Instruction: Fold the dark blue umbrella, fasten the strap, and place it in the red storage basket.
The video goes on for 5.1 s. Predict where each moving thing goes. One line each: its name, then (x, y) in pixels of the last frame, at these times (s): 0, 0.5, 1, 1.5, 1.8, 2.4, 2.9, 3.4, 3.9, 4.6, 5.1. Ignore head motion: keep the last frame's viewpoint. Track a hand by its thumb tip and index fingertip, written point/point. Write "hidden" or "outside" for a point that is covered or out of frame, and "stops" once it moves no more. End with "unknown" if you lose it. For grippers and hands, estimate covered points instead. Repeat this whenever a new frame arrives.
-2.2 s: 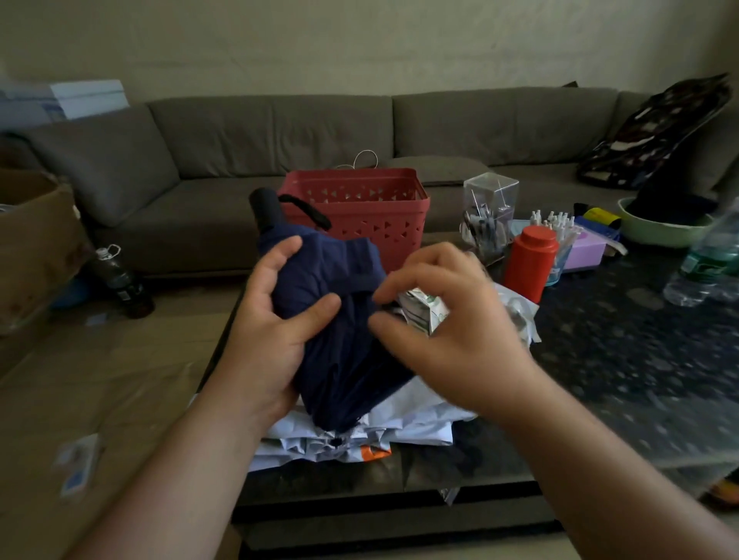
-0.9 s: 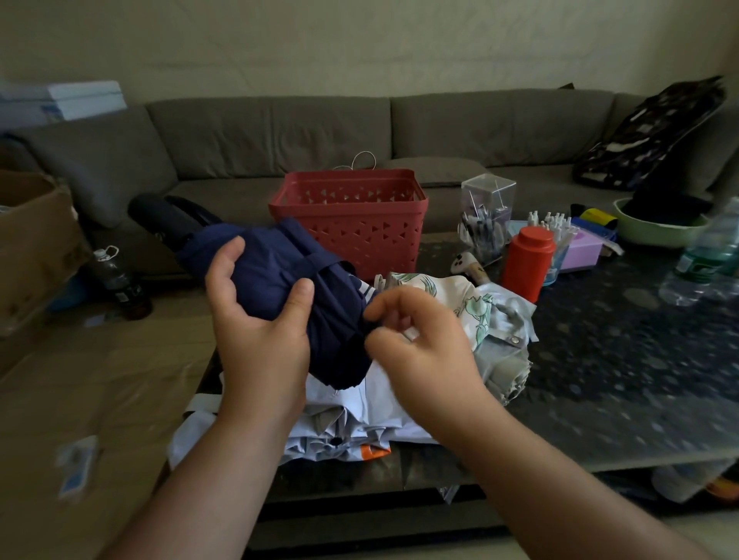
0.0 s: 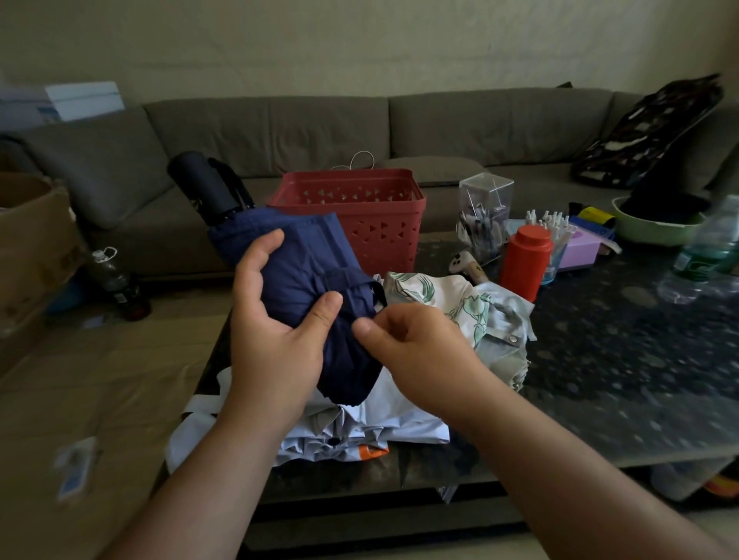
dark blue folding umbrella: (300, 283) (314, 295) (353, 322) (361, 327) (370, 319) (382, 358) (375, 340) (323, 300) (316, 303) (320, 303) (326, 305)
left hand: (337, 297)/(281, 236) (342, 301)/(293, 236) (387, 333)/(354, 262) (394, 339)/(365, 270) (378, 333)/(364, 263) (401, 344)/(378, 281) (390, 338)/(382, 287) (325, 283)/(318, 256) (293, 274)/(288, 251) (306, 280)/(298, 259) (296, 276)/(293, 252)
right hand: (354, 322)/(381, 351) (368, 311)/(387, 331) (361, 311)/(388, 333) (367, 314)/(400, 336) (370, 318)/(404, 337) (371, 312)/(394, 337) (374, 302)/(398, 330) (377, 326)/(374, 319) (371, 311)/(376, 332) (362, 327)/(352, 303) (381, 315)/(375, 310)

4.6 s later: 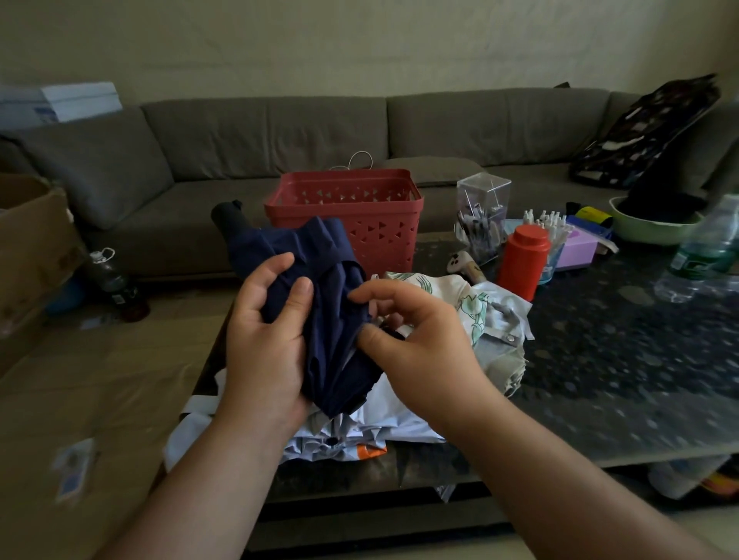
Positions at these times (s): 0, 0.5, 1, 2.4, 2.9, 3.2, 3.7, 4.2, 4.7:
dark blue folding umbrella: (318, 303) (323, 305) (329, 302) (331, 305) (327, 306) (314, 300) (309, 295) (291, 300) (235, 284)
left hand: (303, 280)/(295, 259) (293, 276)/(291, 252) (316, 285)/(312, 258) (320, 286)/(317, 265) (315, 288)/(311, 266) (303, 282)/(298, 260) (297, 281)/(290, 261) (282, 276)/(264, 242) (242, 256)/(207, 206)
right hand: (359, 326)/(349, 303) (378, 314)/(372, 309) (349, 318)/(355, 301) (361, 317)/(374, 316) (341, 331)/(342, 333) (359, 319)/(352, 322) (353, 315)/(344, 313) (347, 327)/(329, 313) (333, 249)/(329, 243)

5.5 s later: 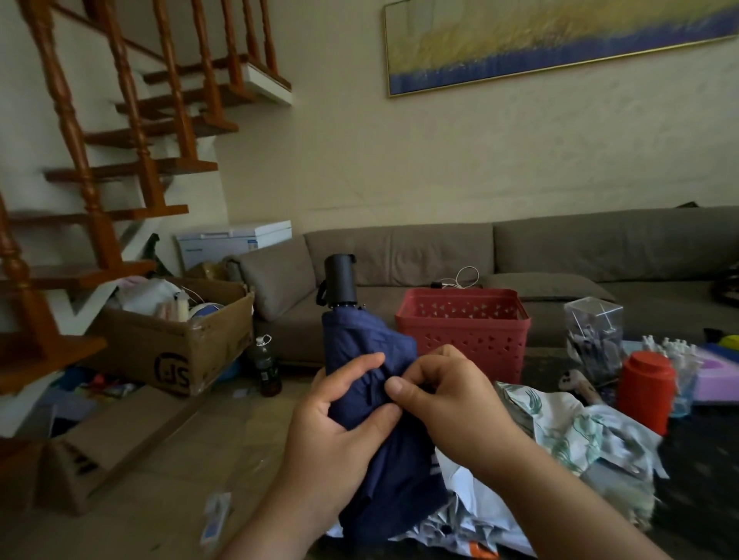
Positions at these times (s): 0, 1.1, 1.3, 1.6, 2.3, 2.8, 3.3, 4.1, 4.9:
dark blue folding umbrella: (379, 410) (458, 421) (460, 423) (466, 426) (469, 422) (450, 425) (408, 394) (393, 392) (420, 388)
left hand: (399, 402)/(384, 353) (466, 421)/(417, 319) (468, 432)/(433, 324) (466, 431)/(458, 334) (462, 404)/(451, 356) (454, 422)/(445, 359) (435, 396)/(395, 334) (406, 407)/(379, 342) (430, 409)/(411, 342)
right hand: (382, 381)/(392, 386) (454, 396)/(457, 344) (469, 406)/(462, 341) (472, 403)/(450, 376) (457, 394)/(464, 380) (458, 380)/(486, 345) (398, 373)/(425, 391) (397, 352)/(400, 339) (419, 362)/(431, 351)

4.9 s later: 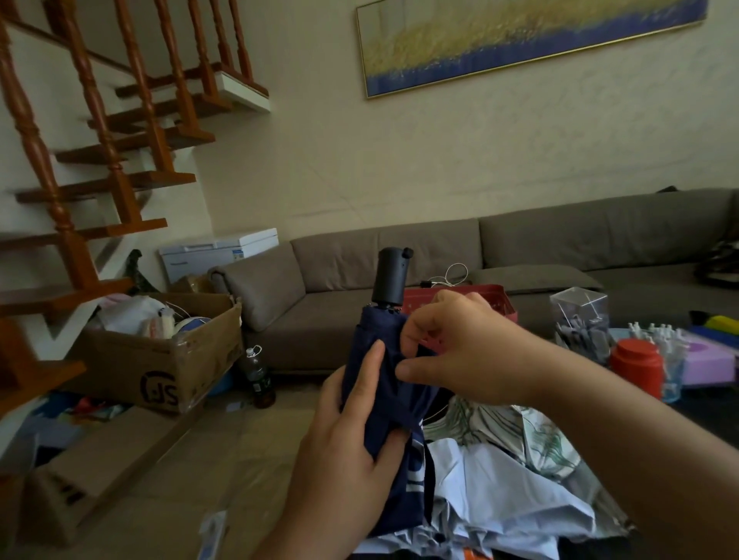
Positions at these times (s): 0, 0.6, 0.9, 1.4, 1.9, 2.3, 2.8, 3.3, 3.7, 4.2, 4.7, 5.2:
dark blue folding umbrella: (393, 398) (409, 409) (410, 411) (404, 410) (420, 421) (412, 417) (397, 385) (393, 404) (395, 427) (378, 408) (393, 416) (422, 414)
left hand: (407, 419)/(377, 351) (418, 425)/(393, 345) (415, 421)/(385, 341) (424, 417)/(374, 350) (434, 432)/(392, 364) (431, 434)/(395, 368) (410, 406)/(382, 327) (406, 418)/(355, 311) (411, 435)/(360, 341) (415, 424)/(350, 334) (422, 430)/(354, 340) (444, 439)/(396, 339)
right hand: (390, 371)/(403, 358) (412, 359)/(418, 363) (406, 352)/(421, 354) (417, 415)/(442, 433) (446, 408)/(459, 420) (420, 388)/(423, 390) (396, 347)/(410, 354) (383, 325)/(388, 347) (428, 342)/(423, 328) (378, 410)/(386, 422) (422, 392)/(436, 413) (428, 398)/(455, 413)

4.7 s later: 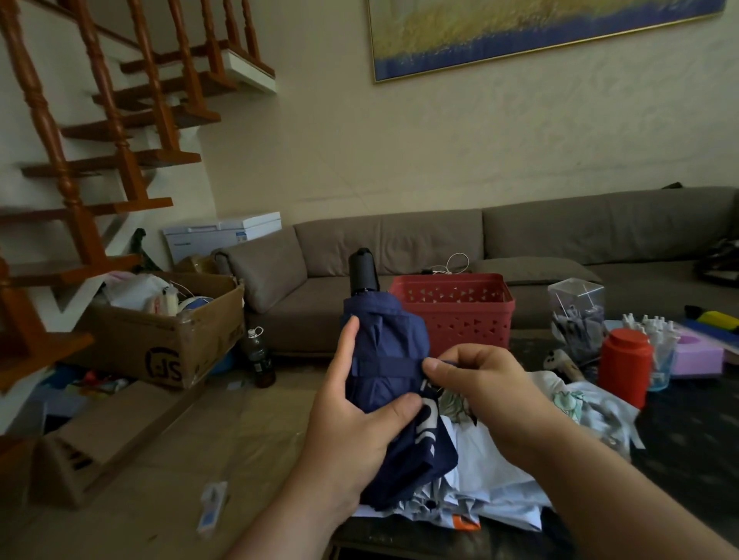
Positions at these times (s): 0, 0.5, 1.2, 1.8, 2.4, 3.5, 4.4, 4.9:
dark blue folding umbrella: (393, 383) (420, 381) (433, 353) (419, 373) (391, 350) (404, 338) (414, 337) (422, 356)
left hand: (419, 397)/(358, 313) (439, 403)/(398, 312) (437, 351)/(399, 292) (420, 374)/(447, 340) (404, 333)/(398, 299) (411, 338)/(407, 312) (422, 349)/(425, 319) (429, 354)/(431, 326)
right hand: (420, 364)/(433, 382) (426, 367)/(450, 381) (429, 340)/(452, 358) (418, 347)/(435, 359) (412, 421)/(421, 382) (440, 377)/(441, 369) (435, 385)/(444, 388) (451, 393)/(442, 407)

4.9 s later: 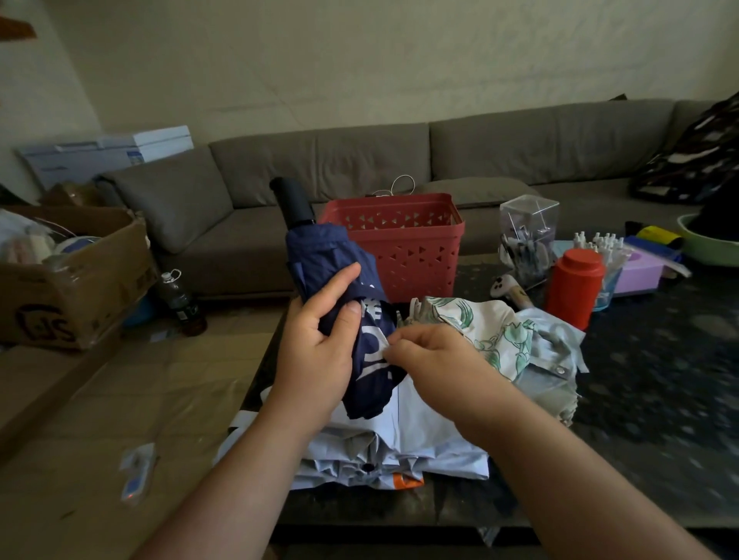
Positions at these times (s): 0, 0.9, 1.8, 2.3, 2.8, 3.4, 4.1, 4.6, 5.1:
dark blue folding umbrella: (346, 303) (378, 322) (391, 334) (384, 333) (394, 345) (334, 317) (328, 314) (341, 309) (341, 308)
left hand: (356, 299)/(357, 260) (387, 326)/(388, 280) (415, 348)/(404, 285) (396, 331)/(389, 279) (419, 362)/(405, 297) (366, 302)/(328, 262) (344, 297)/(300, 268) (368, 311)/(333, 267) (374, 308)/(338, 264)
right hand: (387, 348)/(376, 367) (416, 282)/(414, 301) (422, 299)/(435, 319) (423, 279)/(413, 271) (426, 293)/(425, 309) (348, 404)/(366, 335) (385, 354)/(387, 363) (385, 332)/(393, 333) (380, 339)/(393, 346)

